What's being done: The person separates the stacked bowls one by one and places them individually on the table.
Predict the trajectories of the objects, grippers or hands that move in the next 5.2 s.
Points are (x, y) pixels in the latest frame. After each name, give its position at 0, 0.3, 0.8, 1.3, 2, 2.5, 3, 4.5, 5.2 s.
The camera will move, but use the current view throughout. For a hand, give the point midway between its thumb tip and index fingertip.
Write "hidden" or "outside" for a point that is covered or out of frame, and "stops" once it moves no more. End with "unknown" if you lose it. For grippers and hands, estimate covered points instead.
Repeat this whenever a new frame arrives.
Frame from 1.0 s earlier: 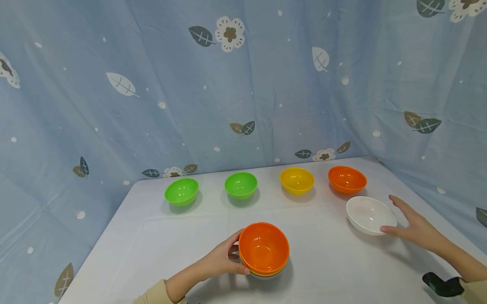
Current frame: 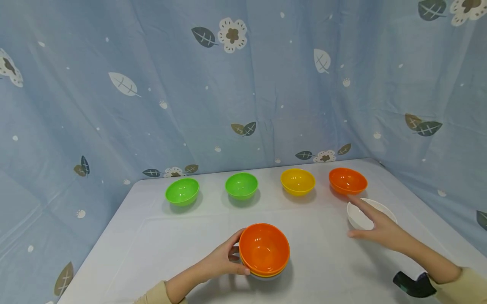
orange plastic bowl: (265, 248) (265, 248) (265, 248) (265, 248) (265, 248) (265, 248) (265, 247) (286, 221) (295, 217)
right hand: (348, 214) (331, 218) (310, 225) (294, 235) (277, 244) (272, 247) (270, 247) (293, 221) (301, 216)

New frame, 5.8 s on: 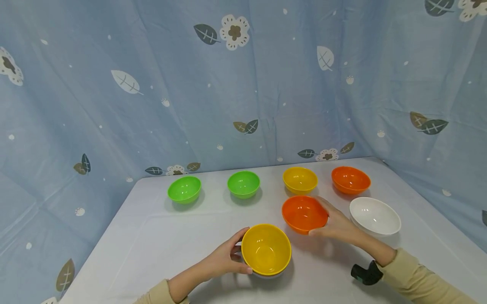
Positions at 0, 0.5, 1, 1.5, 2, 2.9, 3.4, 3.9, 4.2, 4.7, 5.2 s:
right hand: (310, 214) (313, 216) (314, 216) (318, 218) (320, 219) (311, 219) (296, 237) (283, 248) (283, 252) (281, 251) (279, 251)

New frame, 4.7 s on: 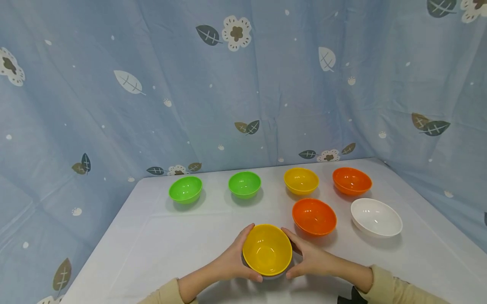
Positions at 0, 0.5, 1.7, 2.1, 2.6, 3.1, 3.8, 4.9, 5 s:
yellow plastic bowl: (267, 250) (267, 250) (263, 240) (257, 227) (249, 216) (243, 211) (242, 214) stops
left hand: (257, 251) (258, 251) (253, 238) (246, 228) (238, 217) (233, 211) (232, 215) (233, 221) (233, 221)

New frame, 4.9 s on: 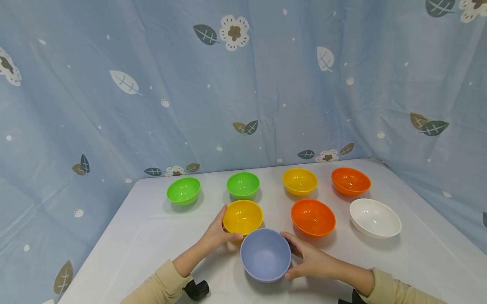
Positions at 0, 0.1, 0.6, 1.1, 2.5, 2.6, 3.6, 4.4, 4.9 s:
lavender plastic bowl: (266, 255) (266, 255) (266, 257) (266, 257) (266, 257) (266, 257) (264, 259) (262, 262) (255, 259)
left hand: (232, 222) (231, 222) (231, 223) (231, 227) (235, 252) (240, 256) (251, 261) (250, 263) (242, 261)
right hand: (281, 254) (281, 255) (282, 257) (284, 258) (286, 258) (286, 258) (285, 265) (282, 270) (284, 264)

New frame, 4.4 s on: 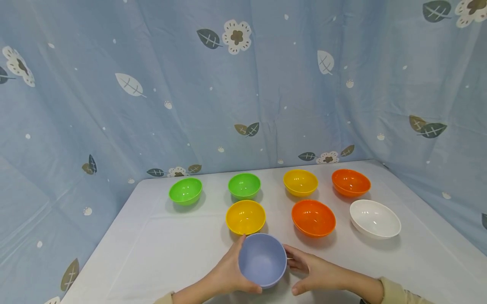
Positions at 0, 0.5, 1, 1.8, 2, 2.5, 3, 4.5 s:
lavender plastic bowl: (263, 261) (256, 258) (244, 250) (222, 239) (217, 235) (206, 231) (196, 229) (181, 228)
left hand: (251, 262) (244, 259) (232, 251) (211, 241) (205, 239) (194, 235) (183, 233) (168, 232)
right hand: (283, 268) (285, 262) (291, 258) (304, 255) (307, 254) (319, 247) (329, 242) (339, 230)

